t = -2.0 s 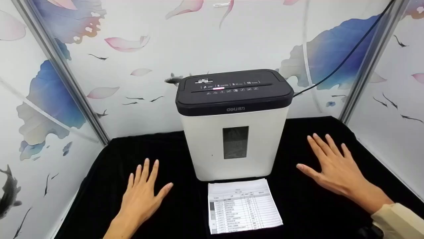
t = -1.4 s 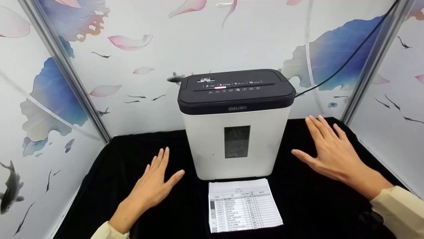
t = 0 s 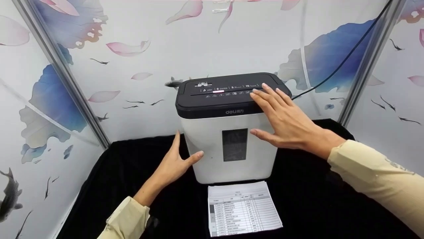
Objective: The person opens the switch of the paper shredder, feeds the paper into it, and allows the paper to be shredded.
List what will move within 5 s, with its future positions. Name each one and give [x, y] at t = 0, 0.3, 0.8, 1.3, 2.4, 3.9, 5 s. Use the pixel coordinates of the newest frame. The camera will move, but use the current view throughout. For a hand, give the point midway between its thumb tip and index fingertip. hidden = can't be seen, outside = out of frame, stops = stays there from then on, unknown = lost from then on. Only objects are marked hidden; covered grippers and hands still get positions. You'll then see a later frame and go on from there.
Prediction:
left hand: [193, 141] [195, 137] [196, 131] [197, 130] [197, 132] [197, 133] [194, 137]

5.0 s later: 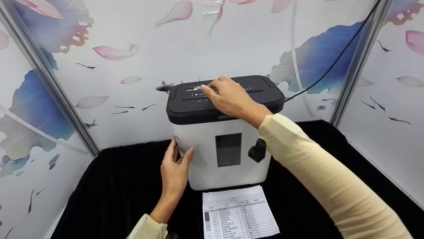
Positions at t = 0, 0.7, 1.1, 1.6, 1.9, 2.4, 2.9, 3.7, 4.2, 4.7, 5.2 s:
left hand: [187, 143] [190, 160] [193, 172] [203, 189] [208, 196] [210, 206] [208, 209] [209, 209] [209, 207] stops
right hand: [207, 89] [221, 108] [230, 124] [247, 147] [252, 158] [262, 176] [266, 193] [269, 204] [269, 205] [269, 202] [267, 200]

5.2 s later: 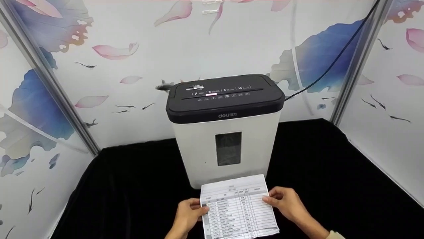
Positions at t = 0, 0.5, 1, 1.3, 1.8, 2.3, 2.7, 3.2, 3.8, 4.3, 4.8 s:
printed paper sheet: [237, 207] [236, 205] [235, 198] [235, 190] [234, 179] [236, 163] [235, 149] [229, 125] [225, 100] [221, 77] [220, 72]
left hand: [211, 204] [209, 201] [205, 195] [204, 188] [200, 177] [201, 161] [199, 149] [191, 125] [186, 97] [183, 75] [185, 73]
right hand: [267, 199] [269, 200] [270, 194] [271, 185] [270, 174] [274, 157] [274, 143] [270, 120] [268, 93] [263, 71] [261, 69]

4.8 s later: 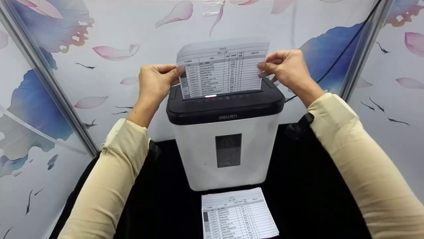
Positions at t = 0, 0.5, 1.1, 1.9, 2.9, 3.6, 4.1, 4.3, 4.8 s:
printed paper sheet: [222, 69] [223, 70] [221, 76] [221, 87] hidden hidden hidden hidden hidden
left hand: [188, 70] [187, 69] [187, 80] [189, 84] [173, 87] [176, 120] [186, 152] [190, 166] [203, 198]
right hand: [262, 67] [261, 69] [258, 77] [258, 79] [259, 80] [258, 112] [259, 141] [260, 154] [262, 180]

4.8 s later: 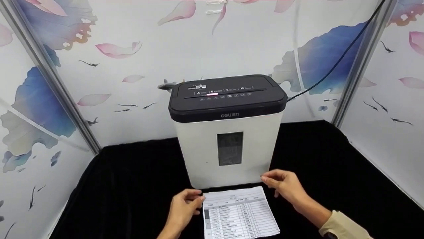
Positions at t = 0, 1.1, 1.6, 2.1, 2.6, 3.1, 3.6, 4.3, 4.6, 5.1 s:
printed paper sheet: [239, 213] [239, 214] [239, 214] [237, 212] [236, 211] [235, 210] [235, 205] [234, 196] [235, 189] [233, 184]
left hand: [207, 194] [209, 208] [209, 211] [207, 206] [206, 208] [206, 205] [206, 198] [203, 191] [203, 187] [202, 180]
right hand: [264, 177] [265, 200] [265, 202] [265, 202] [265, 204] [266, 201] [267, 197] [268, 188] [271, 182] [272, 177]

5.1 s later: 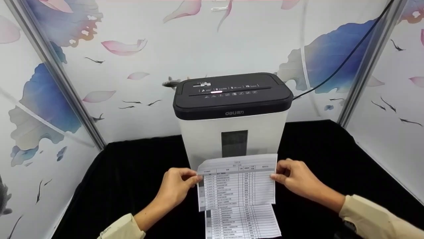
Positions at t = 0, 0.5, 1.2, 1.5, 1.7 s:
printed paper sheet: [237, 182] [237, 162] [234, 131] [232, 111] [232, 104]
left hand: [205, 178] [202, 161] [195, 127] [192, 110] [191, 100]
right hand: [276, 177] [279, 155] [280, 126] [279, 108] [280, 98]

